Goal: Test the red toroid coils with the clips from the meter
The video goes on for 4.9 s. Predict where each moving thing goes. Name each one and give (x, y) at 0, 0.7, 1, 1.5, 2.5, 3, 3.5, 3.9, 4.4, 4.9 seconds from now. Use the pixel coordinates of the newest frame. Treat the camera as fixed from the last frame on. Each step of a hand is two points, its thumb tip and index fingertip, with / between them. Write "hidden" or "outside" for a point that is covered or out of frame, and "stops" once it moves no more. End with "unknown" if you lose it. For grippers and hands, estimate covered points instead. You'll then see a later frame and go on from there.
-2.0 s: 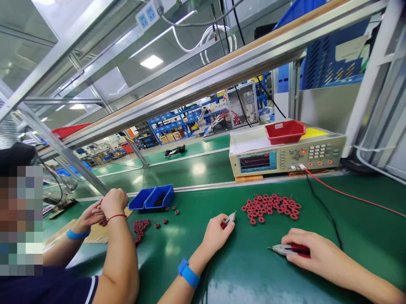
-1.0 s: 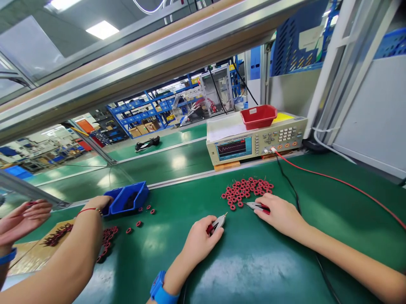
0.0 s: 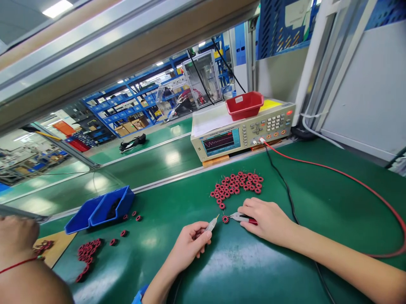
red toroid coil: (226, 220) (226, 220) (226, 219) (225, 220) (229, 230) stops
left hand: (212, 232)/(215, 231) (214, 235)/(216, 235) (214, 233)/(216, 233) (214, 232)/(215, 233) (216, 237)/(218, 240) stops

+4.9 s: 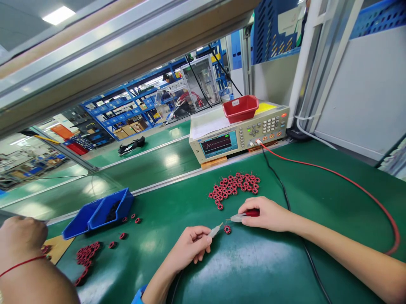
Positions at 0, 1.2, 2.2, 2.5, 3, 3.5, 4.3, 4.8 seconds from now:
right hand: (242, 221)/(239, 219) (242, 229)/(237, 227) (242, 230)/(236, 228) (241, 230)/(236, 227) (243, 219)/(241, 219) (243, 222)/(240, 222) stops

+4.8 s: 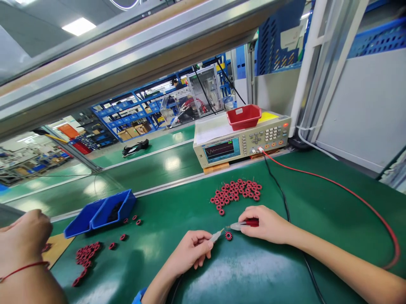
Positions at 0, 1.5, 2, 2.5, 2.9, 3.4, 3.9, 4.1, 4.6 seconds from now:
grey and red test clip with black lead: (215, 237) (196, 243) (162, 246) (202, 215) (206, 222) stops
grey and red test clip with red lead: (242, 225) (246, 238) (245, 230) (244, 222) (247, 209) (238, 209) (235, 211) (235, 212) (235, 217)
red toroid coil: (229, 236) (212, 231) (146, 240) stops
left hand: (215, 243)/(215, 248) (197, 246)/(198, 252) (166, 248)/(168, 251) (205, 217)/(207, 219) (209, 228)/(210, 231) (209, 229)/(209, 229) (206, 228)/(207, 224) (208, 228)/(208, 226) (206, 227)/(206, 232)
right hand: (243, 229)/(240, 229) (248, 239)/(245, 236) unknown

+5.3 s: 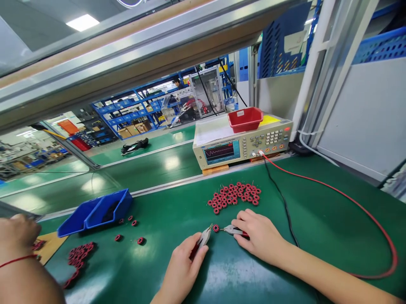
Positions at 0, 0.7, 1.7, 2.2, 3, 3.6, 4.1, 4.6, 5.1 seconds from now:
left hand: (206, 246)/(207, 237) (208, 244)/(208, 236) (209, 247)/(210, 240) stops
right hand: (238, 233)/(237, 233) (237, 233)/(234, 231) (234, 234)/(229, 226) (232, 238)/(231, 231) (232, 239)/(231, 233) (242, 231)/(241, 227) (240, 234)/(241, 232) stops

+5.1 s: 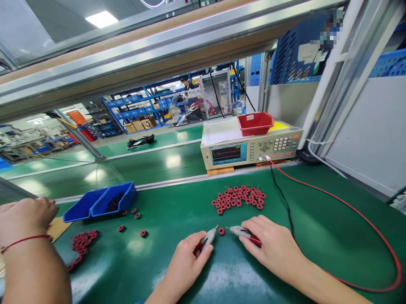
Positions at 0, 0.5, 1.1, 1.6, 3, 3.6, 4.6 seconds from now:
grey and red test clip with black lead: (208, 238) (211, 243) (210, 242) (210, 242) hidden (216, 229) (219, 235)
grey and red test clip with red lead: (242, 232) (241, 230) (241, 231) (244, 226) (240, 238) (267, 210) (251, 219)
red toroid coil: (221, 231) (224, 237) (223, 237) (223, 238) (135, 247) stops
left hand: (210, 246)/(211, 242) (212, 251)/(212, 252) stops
right hand: (245, 234)/(243, 233) (242, 231)/(239, 229) (242, 232)/(239, 231) (246, 228)/(243, 227) (244, 240)/(242, 239) (269, 211)/(272, 216) (254, 225)/(255, 223)

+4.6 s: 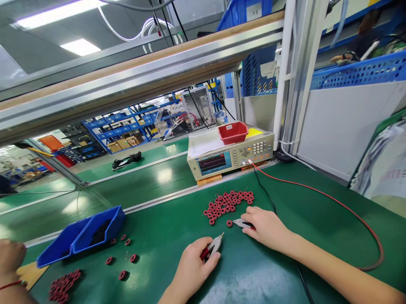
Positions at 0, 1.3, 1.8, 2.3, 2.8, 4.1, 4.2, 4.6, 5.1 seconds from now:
grey and red test clip with black lead: (214, 246) (224, 268) (230, 257) (229, 256) (220, 249) (187, 243) stops
grey and red test clip with red lead: (242, 224) (241, 227) (241, 226) (241, 226) (244, 218) (266, 215) stops
red toroid coil: (230, 223) (237, 246) (237, 246) (237, 246) (237, 246) (237, 246) (237, 246) (227, 252) hidden
left hand: (216, 253)/(217, 252) (224, 280)/(225, 278) (234, 267)/(231, 274) (232, 264)/(229, 272) (222, 257)/(220, 267) (201, 238)/(198, 234) (212, 245)/(210, 243) (227, 252)/(226, 243) (224, 252)/(227, 249)
right hand: (246, 229)/(246, 227) (245, 229)/(243, 227) (244, 228)/(241, 225) (244, 229)/(241, 225) (244, 219)/(246, 225) (242, 248)/(237, 239) (239, 252)/(234, 241) (225, 265)/(222, 257) (232, 243)/(227, 245)

